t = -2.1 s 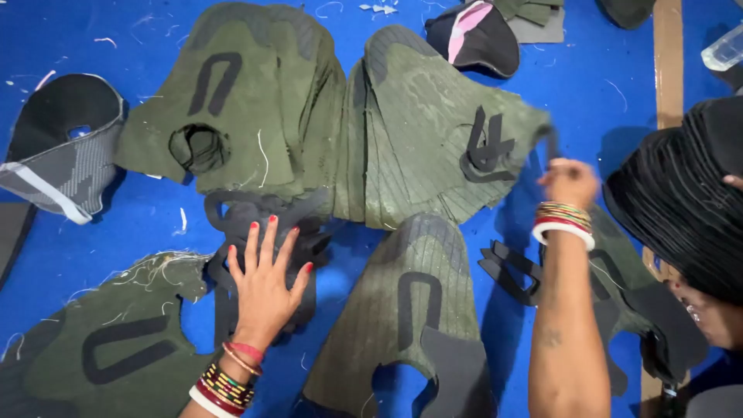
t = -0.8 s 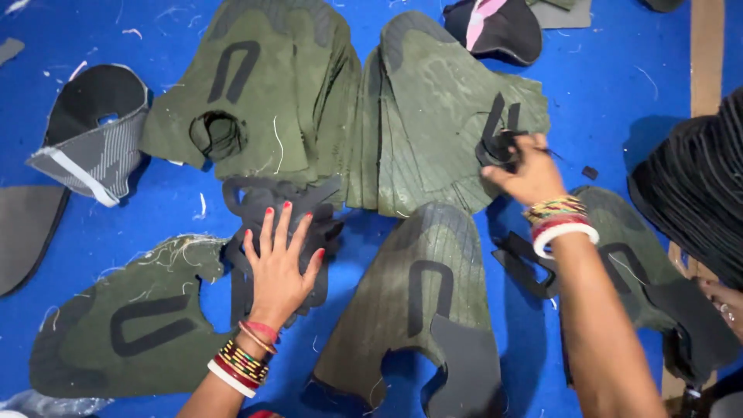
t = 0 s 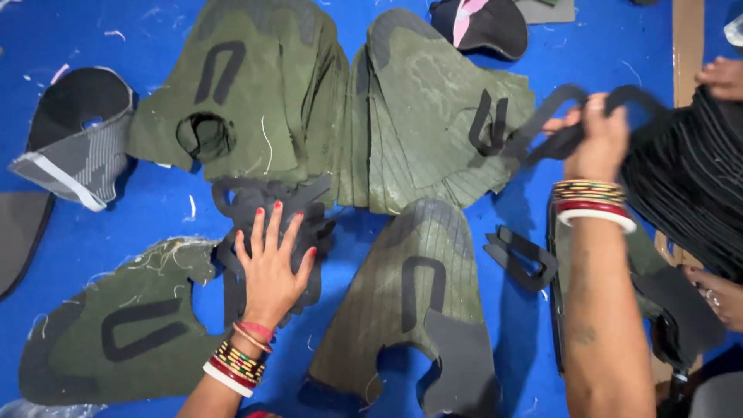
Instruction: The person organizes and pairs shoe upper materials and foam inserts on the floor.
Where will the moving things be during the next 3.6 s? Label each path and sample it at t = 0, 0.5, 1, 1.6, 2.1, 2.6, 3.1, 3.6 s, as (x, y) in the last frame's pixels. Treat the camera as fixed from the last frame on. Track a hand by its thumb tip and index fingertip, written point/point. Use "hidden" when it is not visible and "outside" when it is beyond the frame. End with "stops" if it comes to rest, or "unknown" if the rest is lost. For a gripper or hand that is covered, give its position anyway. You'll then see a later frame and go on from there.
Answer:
green shoe upper with frayed threads: (125, 325) (125, 325) (125, 325) (125, 325) (125, 325) (174, 289) outside hidden
pile of black U-shaped strips: (273, 232) (273, 232) (273, 232) (273, 232) (273, 232) (273, 232) (249, 241) (214, 271)
small bunch of black U-shaped strips: (569, 125) (494, 129) (484, 127) (510, 229) (516, 206) (405, 174) (245, 217) hidden
left hand: (313, 250)/(298, 212) (312, 254)/(297, 216) (308, 252)/(293, 214) (300, 247)/(288, 211) (275, 290)/(269, 261) (92, 320)/(59, 326) outside unknown
right hand: (597, 98)/(589, 107) (473, 163)/(493, 147) (467, 153)/(484, 134) (502, 252)/(516, 234) (510, 231)/(525, 213) (380, 214)/(399, 175) (211, 277)/(209, 224) (186, 342)/(165, 302)

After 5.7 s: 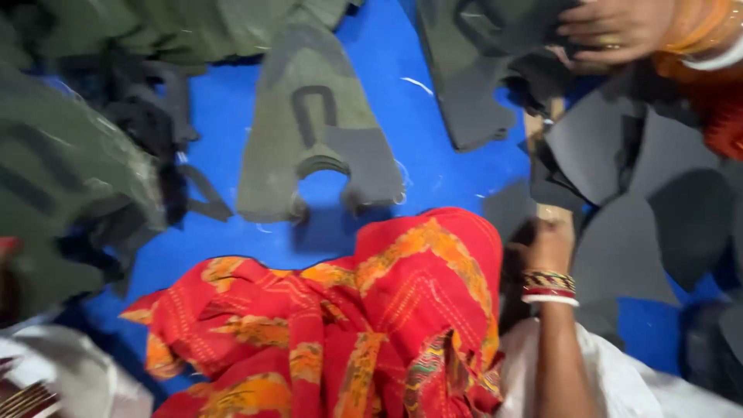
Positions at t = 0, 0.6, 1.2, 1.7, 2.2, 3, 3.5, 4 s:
green shoe upper with frayed threads: hidden (57, 200) (57, 200) (57, 200) (57, 200) outside (182, 167) (298, 105)
dark grey foam insert: (511, 215) (247, 169) (248, 179) (236, 187) (195, 218) (186, 250) hidden hidden
right hand: (516, 246)/(533, 225) (301, 198)/(302, 184) (298, 199)/(296, 188) (291, 203)/(295, 195) (320, 223)/(321, 212) (150, 219)/(147, 197) (262, 178)/(237, 141) (364, 144)/(374, 98)

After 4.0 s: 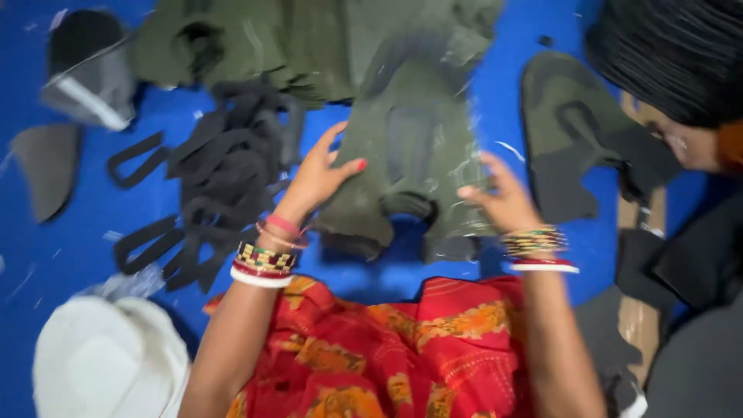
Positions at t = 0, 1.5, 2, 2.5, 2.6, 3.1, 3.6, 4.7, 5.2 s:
dark grey foam insert: hidden (447, 203) (446, 205) (430, 190) (434, 195) (455, 219) stops
dark grey foam insert: hidden hidden hidden hidden hidden hidden (675, 317) (361, 203) (360, 207)
left hand: (362, 168)/(350, 127) (418, 252)/(415, 217) (419, 249)/(416, 232) (416, 235)/(418, 209) (427, 223)/(426, 184) (424, 208)/(421, 167) (406, 213)/(413, 187) (328, 222)/(326, 218) (326, 220)/(323, 216)
right hand: (464, 193)/(483, 154) (472, 225)/(476, 216) (469, 226)/(475, 215) (431, 209)/(445, 174) (423, 215)/(435, 179) (586, 306)/(595, 297) (674, 337)/(686, 347) (378, 239)/(380, 230) (376, 236)/(382, 230)

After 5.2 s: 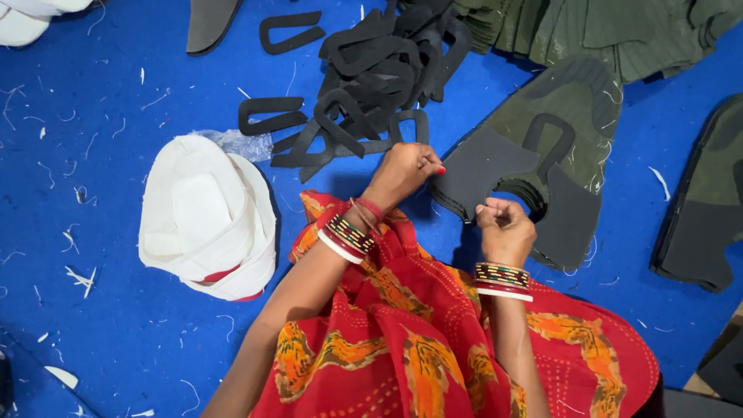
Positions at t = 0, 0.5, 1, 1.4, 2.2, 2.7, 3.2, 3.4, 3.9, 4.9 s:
green shoe upper with frayed threads: (555, 134) (555, 134) (554, 128) (552, 126) (539, 155) outside outside outside stops
stack of green uppers with foam inserts: (534, 183) (539, 173) (544, 162) (549, 172) (578, 215) outside outside outside stops
fanned stack of plain green uppers: (604, 33) (604, 33) (604, 33) (604, 33) (604, 33) (604, 33) (604, 33) (604, 33) outside hidden
dark grey foam insert: (569, 221) (569, 221) (568, 207) (585, 215) (635, 247) outside outside outside hidden hidden
dark grey foam insert: (483, 170) (450, 182) (477, 165) (474, 167) (513, 214) (702, 218) (727, 234) outside stops
left hand: (441, 168)/(437, 164) (504, 189)/(526, 149) (489, 141)/(471, 115) (481, 142)/(481, 149) (511, 206)/(494, 185) (494, 192)/(501, 177) (477, 206)/(485, 195) (471, 203)/(479, 194) (428, 135)/(419, 46) (326, 64)/(315, 62)
right hand: (482, 205)/(489, 202) (515, 178)/(546, 156) (582, 208)/(605, 214) (602, 223)/(593, 210) (588, 251)/(556, 222) outside outside (707, 167)/(728, 163) (625, 29)/(602, 54) unknown

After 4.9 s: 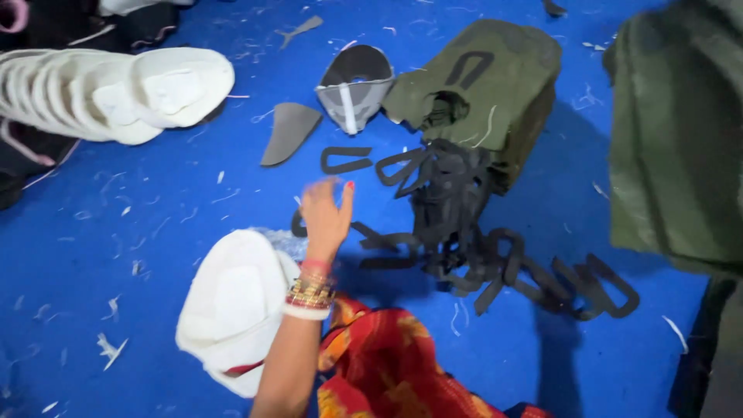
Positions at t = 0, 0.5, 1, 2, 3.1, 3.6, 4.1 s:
fanned stack of plain green uppers: hidden hidden (521, 201) (330, 246) (308, 225) stops
pile of black U-shaped strips: (453, 215) (453, 215) (405, 248) (460, 253) (460, 253) (474, 265) (442, 247)
plain green shoe upper: hidden hidden hidden hidden (185, 202) (156, 191) (103, 172)
left hand: (364, 196)/(355, 190) (378, 172)/(364, 160) (378, 272)/(378, 253) (238, 264)/(242, 257) (149, 224)/(147, 220) unknown

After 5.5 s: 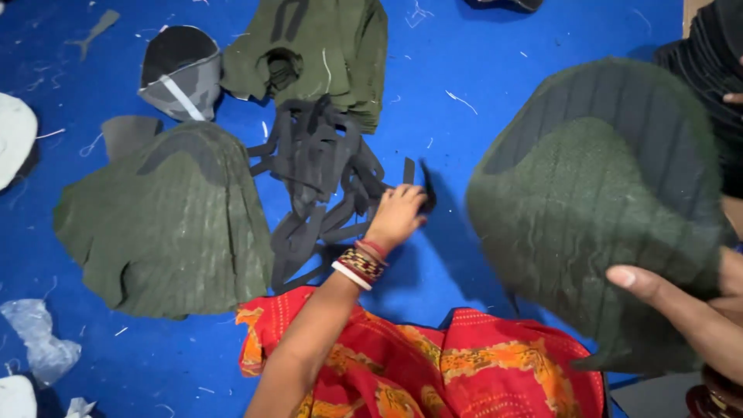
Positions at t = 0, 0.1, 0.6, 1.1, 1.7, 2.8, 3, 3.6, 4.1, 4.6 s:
dark grey foam insert: hidden hidden hidden hidden hidden hidden hidden hidden (448, 231) (421, 229)
plain green shoe upper: (604, 209) (566, 206) (462, 210) (464, 192) stops
black U-shaped strip: (420, 188) (415, 184) (359, 141) (459, 207) (467, 202) (464, 188) stops
left hand: (423, 221)/(424, 195) (409, 204)/(409, 199) (340, 108)/(343, 108) (458, 194)/(462, 191) (451, 200)/(455, 188) (456, 218)/(455, 182) (459, 215)/(460, 180) (477, 240)/(476, 200) (409, 240)/(415, 230) (393, 237)/(389, 231)
right hand: (622, 272)/(612, 244) (605, 256)/(611, 207) (498, 195)/(515, 179) (486, 212)/(483, 203) (486, 193)/(483, 183) (460, 228)/(478, 199) (457, 230)/(480, 203) (610, 394)/outside (460, 264)/(463, 249) (430, 262)/(433, 253)

